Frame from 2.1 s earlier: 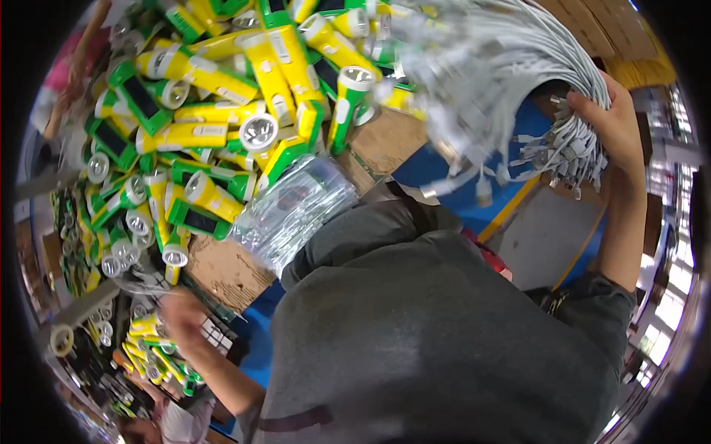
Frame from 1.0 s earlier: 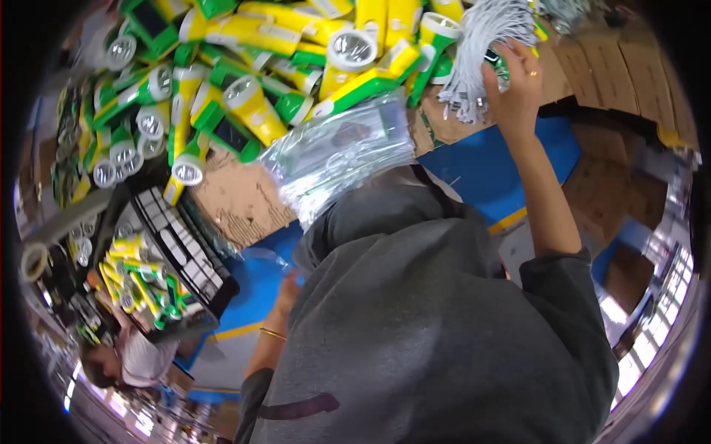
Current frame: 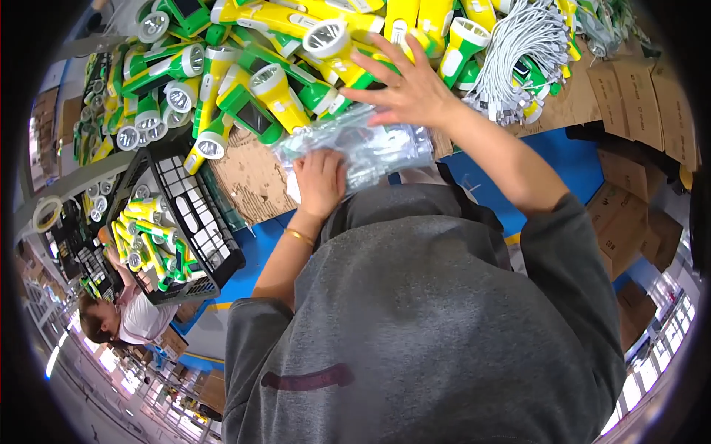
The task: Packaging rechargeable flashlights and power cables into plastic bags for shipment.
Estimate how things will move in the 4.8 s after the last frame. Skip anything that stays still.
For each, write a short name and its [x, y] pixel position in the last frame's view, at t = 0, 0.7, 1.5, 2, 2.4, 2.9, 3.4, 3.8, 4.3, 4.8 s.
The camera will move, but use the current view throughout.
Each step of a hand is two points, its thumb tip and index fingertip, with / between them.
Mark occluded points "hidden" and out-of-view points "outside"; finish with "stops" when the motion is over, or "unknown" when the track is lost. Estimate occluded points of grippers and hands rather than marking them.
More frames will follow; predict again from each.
stack of clear plastic bags: [355, 150] [352, 151] [338, 140] [347, 139] [331, 138] stops
green and yellow flashlight: [376, 86] [376, 86] [376, 86] [376, 86] [376, 86] [376, 86] [363, 91] [352, 95] [434, 23] [359, 162]
clear plastic zip bag: hidden hidden hidden hidden [345, 142] [352, 136] [367, 132] [350, 172] [348, 149] [377, 148]
left hand: [341, 166]/[342, 157] [325, 165]/[332, 154] [333, 171]/[336, 163] [334, 156]/[335, 147] [333, 155]/[332, 148] [340, 168]/[338, 160] [282, 151]/[287, 139] [267, 197]/[270, 205] [312, 183]/[295, 145] [307, 193]/[316, 147]
right hand: [375, 118]/[344, 88] [370, 106]/[349, 86] [358, 163]/[357, 153] [358, 159]/[359, 152] [373, 144]/[372, 140] [375, 147]/[371, 136] [440, 138]/[436, 127] [383, 100]/[362, 88] [443, 102]/[406, 38] [381, 168]/[375, 151]

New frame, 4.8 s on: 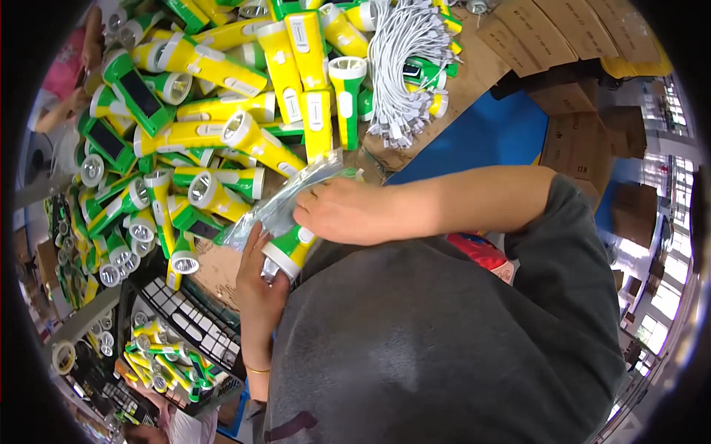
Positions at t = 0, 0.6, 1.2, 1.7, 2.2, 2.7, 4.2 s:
bundle of white power cables: [402, 67] [398, 48] [337, 44] [354, 75] stops
green and yellow flashlight: [306, 231] [346, 207] [344, 182] [314, 218] [315, 216] [306, 228] hidden
clear plastic zip bag: [317, 211] [348, 203] [346, 187] [316, 217] [320, 216] [307, 228] hidden
left hand: [277, 274]/[267, 232] [302, 216]/[310, 192] [307, 180]/[326, 152] [264, 243]/[268, 232] [270, 236]/[266, 211] [293, 253]/[277, 219] [301, 256]/[287, 237]
right hand: [328, 226]/[316, 214] [365, 76]/[396, 46] [331, 95]/[329, 65] [355, 42]/[364, 53] unknown

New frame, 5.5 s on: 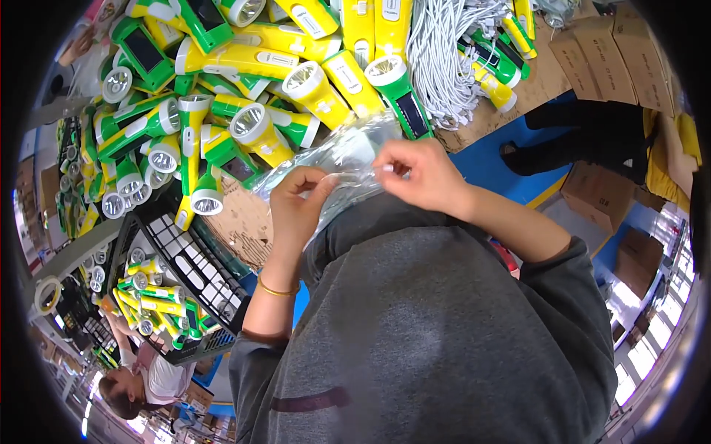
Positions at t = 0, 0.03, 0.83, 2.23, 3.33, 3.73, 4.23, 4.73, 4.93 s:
green and yellow flashlight: [400, 98] [400, 98] [436, 85] [375, 178] [373, 175] [356, 186] [351, 171] outside hidden
clear plastic zip bag: [347, 169] [347, 166] [327, 172] [367, 164] [374, 179] [356, 190] [355, 169] outside hidden
left hand: [333, 188]/[326, 183] [326, 188]/[320, 184] [280, 208]/[281, 212] [318, 223]/[316, 178] [323, 204]/[309, 170] [326, 209]/[311, 176] [306, 192]/[301, 165] [301, 187]/[293, 175] [339, 210]/[334, 187]
right hand: [379, 178]/[377, 170] [383, 180]/[381, 172] [426, 101]/[439, 57] [367, 193]/[357, 177] outside [389, 182]/[390, 182] [408, 153]/[404, 149] outside unknown

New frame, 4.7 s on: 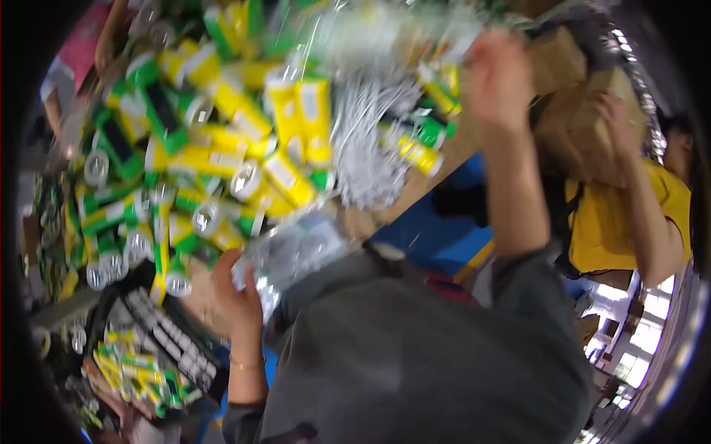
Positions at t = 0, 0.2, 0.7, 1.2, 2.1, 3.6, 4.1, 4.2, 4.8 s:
green and yellow flashlight: [289, 178] [289, 178] [289, 178] [289, 178] [289, 178] [296, 261] [296, 261] [296, 261] [301, 253]
clear plastic zip bag: hidden hidden [281, 246] [292, 241] [292, 256] [302, 265] [305, 264] [304, 264] [303, 258]
white power cable: [316, 199] [316, 199] [316, 199] [316, 199] [316, 199] hidden [295, 206] [298, 203] [309, 195]
left hand: [254, 268]/[246, 257] [292, 284]/[285, 264] [287, 271]/[285, 263] [298, 264]/[297, 256] [264, 292]/[257, 285] [285, 285]/[268, 251] stops
right hand: [481, 39]/[477, 39] outside [306, 257]/[305, 253] [329, 238]/[326, 228] [313, 173]/[315, 154] [267, 230]/[258, 224] [341, 251]/[343, 246] [325, 240]/[333, 235] [335, 262]/[330, 259]

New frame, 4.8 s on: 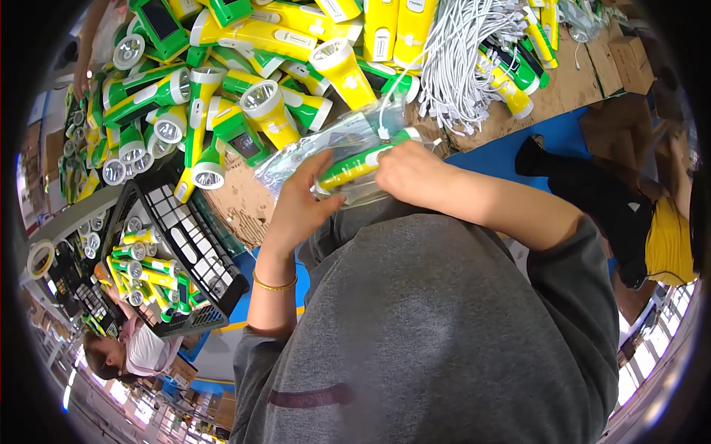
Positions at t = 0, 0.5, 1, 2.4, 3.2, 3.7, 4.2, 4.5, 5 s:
stack of clear plastic bags: [328, 142] [328, 142] [328, 142] [328, 142] [328, 142] [328, 142] [328, 142] [336, 155] [335, 164]
green and yellow flashlight: [361, 163] [350, 161] [343, 166] [364, 164] [363, 169] [386, 142] hidden hidden hidden
clear plastic zip bag: [361, 170] [356, 157] [359, 156] [334, 175] [352, 172] [385, 149] hidden hidden hidden
green and yellow flashlight: [241, 138] [241, 138] [241, 138] [241, 138] [241, 138] [241, 138] [241, 138] [241, 138] [196, 201]
white power cable: [402, 78] [402, 78] [409, 80] [245, 125] [244, 134] [292, 83] [292, 83] [292, 83] hidden
left hand: [339, 199]/[326, 153] [328, 189]/[324, 153] [384, 157]/[384, 144] [303, 176]/[295, 162] [258, 149]/[245, 125] [354, 162]/[354, 153] [343, 199]/[337, 182] [335, 195]/[332, 181] [239, 189]/[220, 169]
right hand: [396, 182]/[391, 178] [419, 153]/[413, 143] [410, 147]/[405, 146] [328, 172]/[325, 166] [380, 177]/[379, 166] [437, 133]/[428, 127] [393, 3]/outside [357, 177]/[355, 172] [377, 159]/[368, 154]

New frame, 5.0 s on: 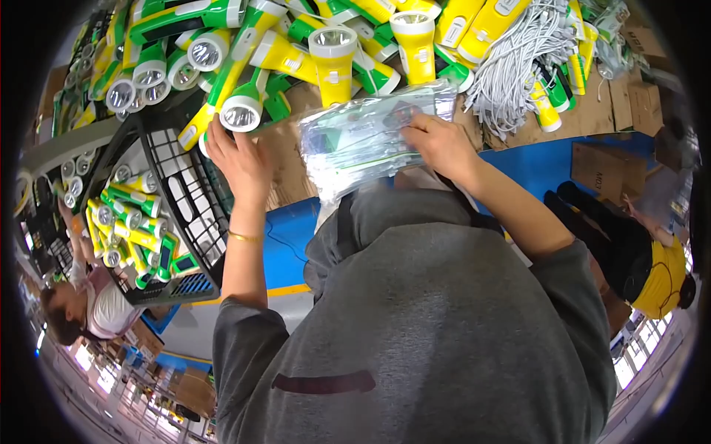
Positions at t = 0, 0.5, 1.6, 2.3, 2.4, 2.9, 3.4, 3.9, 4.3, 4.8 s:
green and yellow flashlight: [414, 47] [414, 47] [414, 47] [396, 167] [416, 154] [409, 140] [392, 146] [406, 133] [375, 127] outside
clear plastic zip bag: hidden hidden [384, 139] [388, 138] [396, 147] [404, 139] [392, 143] [409, 132] [400, 125] outside
green and yellow flashlight: [217, 142] [256, 150] stops
white power cable: hidden hidden hidden hidden hidden [345, 25] [399, 134] [429, 137] hidden hidden
left hand: [262, 142]/[247, 114] [379, 155]/[378, 147] [322, 171]/[323, 162] [362, 184]/[363, 137] [366, 181]/[375, 136] [360, 165]/[361, 129] [364, 162]/[352, 121] [353, 156]/[348, 114] [412, 125]/[418, 111] [332, 129]/[330, 120]
right hand: [416, 139]/[409, 132] [408, 145]/[402, 135] [467, 116]/[467, 106] [415, 170]/[394, 139] [421, 162]/[409, 143] [369, 41]/[365, 38] [417, 135]/[406, 130] [461, 139]/[461, 118] [416, 127]/[410, 120] unknown

